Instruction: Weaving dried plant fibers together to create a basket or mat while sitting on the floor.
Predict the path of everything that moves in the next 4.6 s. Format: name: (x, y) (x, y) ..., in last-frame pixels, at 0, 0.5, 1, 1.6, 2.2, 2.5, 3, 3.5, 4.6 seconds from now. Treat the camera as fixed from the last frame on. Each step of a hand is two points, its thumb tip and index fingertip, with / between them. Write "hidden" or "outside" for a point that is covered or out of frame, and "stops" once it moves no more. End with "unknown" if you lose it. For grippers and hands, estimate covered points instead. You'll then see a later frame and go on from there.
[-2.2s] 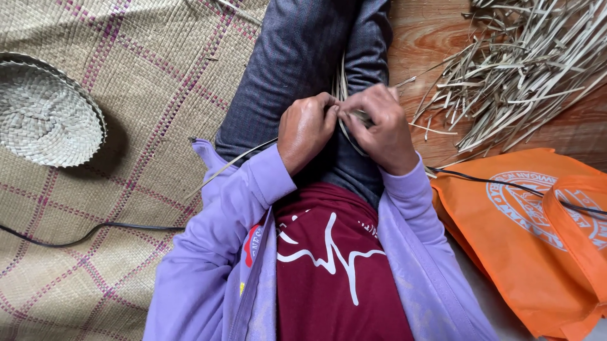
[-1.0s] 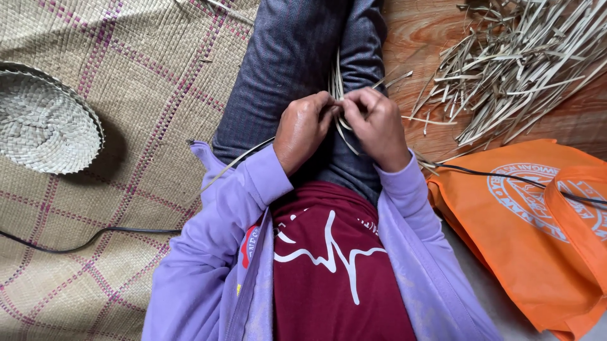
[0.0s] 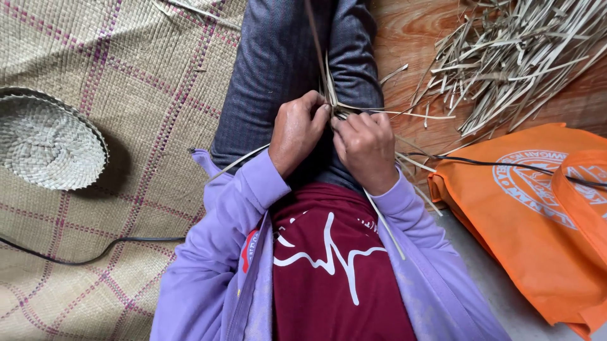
bunch of partly woven fiber strips: (334, 108) (336, 101) (345, 102) (346, 102) (347, 107) (353, 105) (346, 108) (338, 106) (336, 100)
left hand: (325, 110)/(327, 110) (331, 104)/(331, 106) (341, 106)/(338, 107) (341, 108)/(341, 104) (340, 99)/(333, 101) (349, 101)/(353, 102) (339, 114)/(334, 117) (335, 116)/(332, 109) (332, 114)/(332, 110)
right hand: (335, 127)/(336, 128) (357, 143)/(361, 144) (360, 132)/(355, 128) (353, 108)/(357, 111) (357, 106)/(354, 127) (357, 112)/(360, 128) (354, 110)/(358, 126) (347, 110)/(360, 122) (333, 108)/(331, 103)

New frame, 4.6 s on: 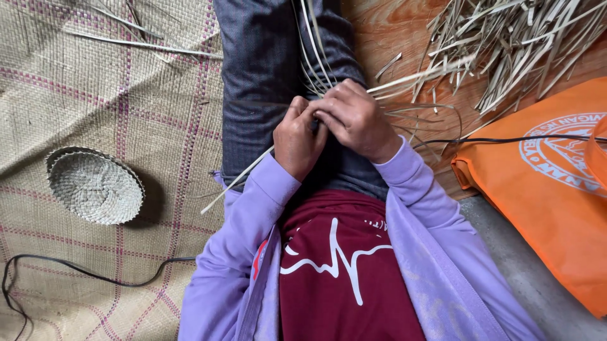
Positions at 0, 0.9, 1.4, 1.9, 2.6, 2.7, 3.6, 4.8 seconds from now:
bunch of partly woven fiber strips: (321, 102) (334, 109) (333, 106) (330, 104) stops
left hand: (322, 116)/(321, 112) (326, 113)/(326, 111) (326, 113)/(327, 108) (327, 112)/(327, 111) (326, 112)/(325, 110) (326, 113)/(324, 111) (323, 114)/(322, 113) (299, 113)/(308, 109)
right hand: (317, 111)/(313, 107) (337, 117)/(344, 113) (335, 122)/(340, 123) (337, 110)/(332, 98) (339, 113)/(340, 106) (342, 110)/(341, 108) (339, 111)/(341, 111) (336, 123)/(332, 106)

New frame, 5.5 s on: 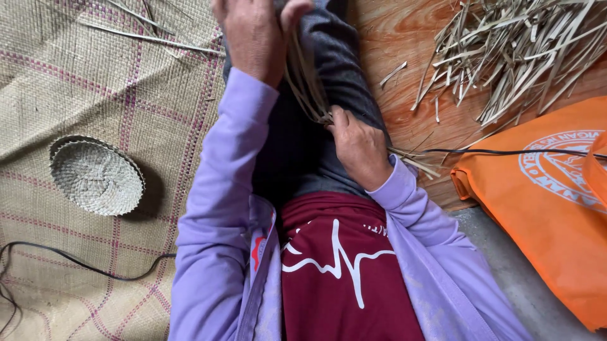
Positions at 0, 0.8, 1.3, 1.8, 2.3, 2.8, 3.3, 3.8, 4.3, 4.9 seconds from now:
right hand: (333, 126)/(336, 108) (331, 128)/(336, 118) (338, 124)/(334, 123) (349, 144)/(344, 135) (405, 156)/(406, 156) (337, 120)/(336, 117) (337, 131)/(337, 126) (338, 135)/(336, 126) (333, 128)/(333, 120) (326, 130)/(322, 119)

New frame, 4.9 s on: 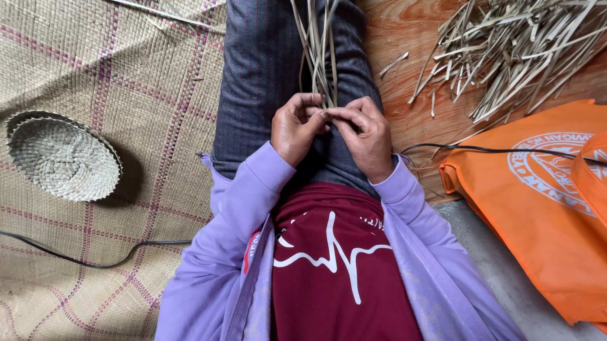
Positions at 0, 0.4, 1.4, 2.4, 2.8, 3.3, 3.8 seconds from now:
thin pale fiber strip: (161, 13) (161, 13) (161, 13) (194, 61) (292, 59) (349, 57) (334, 122)
left hand: (324, 113)/(322, 100) (319, 114)/(323, 106) (203, 55)/(199, 50) (316, 115)/(320, 109) (253, 79)/(249, 82) (220, 88)/(213, 91) (281, 122)/(276, 120)
right hand: (333, 119)/(330, 108) (335, 115)/(341, 103) (360, 104)/(356, 99) (331, 124)/(331, 107) (473, 59)/(467, 69) (485, 30)/(490, 34) (415, 68)/(419, 57)

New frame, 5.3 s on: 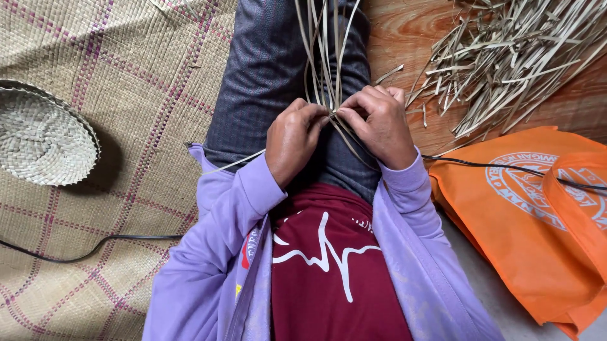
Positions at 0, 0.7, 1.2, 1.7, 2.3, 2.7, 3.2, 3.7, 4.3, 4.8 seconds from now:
thin pale fiber strip: (313, 128) (300, 128) hidden hidden (182, 55) stops
dried fiber strip: hidden hidden hidden outside outside (319, 121) (331, 114) (349, 95) (332, 121) (330, 110)
left hand: (326, 121)/(325, 116) (324, 118)/(322, 117) (172, 44)/(175, 36) outside outside (317, 114)/(324, 119) (313, 122)/(319, 110) (256, 136)/(260, 116) (288, 131)/(291, 114) (195, 117)/(207, 103)
right hand: (338, 112)/(344, 110) (468, 67)/(474, 71) (480, 60)/(487, 53) (462, 63)/(465, 62) (432, 75)/(436, 70) (331, 121)/(331, 108) (346, 103)/(350, 107) (434, 67)/(437, 72) (334, 121)/(334, 121) (343, 110)/(347, 108)

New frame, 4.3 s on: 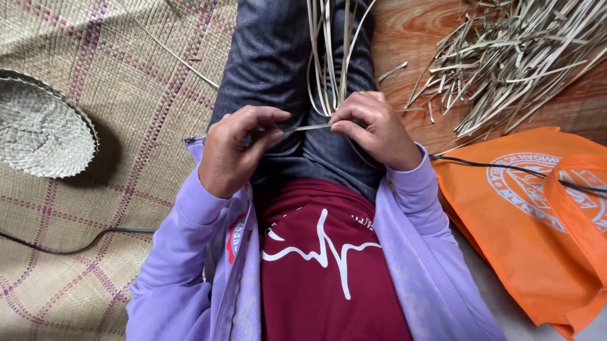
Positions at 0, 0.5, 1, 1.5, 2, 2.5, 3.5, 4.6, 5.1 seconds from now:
bunch of partly woven fiber strips: (333, 115) (334, 110) (332, 108) (333, 109) (329, 102) (336, 110) (335, 106) (336, 116) (335, 119)
dried fiber strip: (327, 125) (323, 114) (317, 114) (317, 116) (319, 116) (321, 118) (320, 119) (323, 125) (323, 128)
left hand: (284, 133)/(288, 116) (191, 119)/(203, 104) (320, 112)/(325, 113) (327, 116)/(327, 112) (324, 115)/(323, 113) (323, 113)/(329, 109) (330, 116)/(329, 116) (330, 118)/(325, 121) (332, 120)/(325, 128)
right hand: (331, 123)/(331, 123) (341, 111)/(344, 109) (342, 108)/(345, 105) (340, 109)/(345, 108) (323, 105)/(329, 100) (328, 131)/(328, 132) (335, 110)/(335, 111) (336, 129)/(341, 131) (356, 98)/(344, 91)

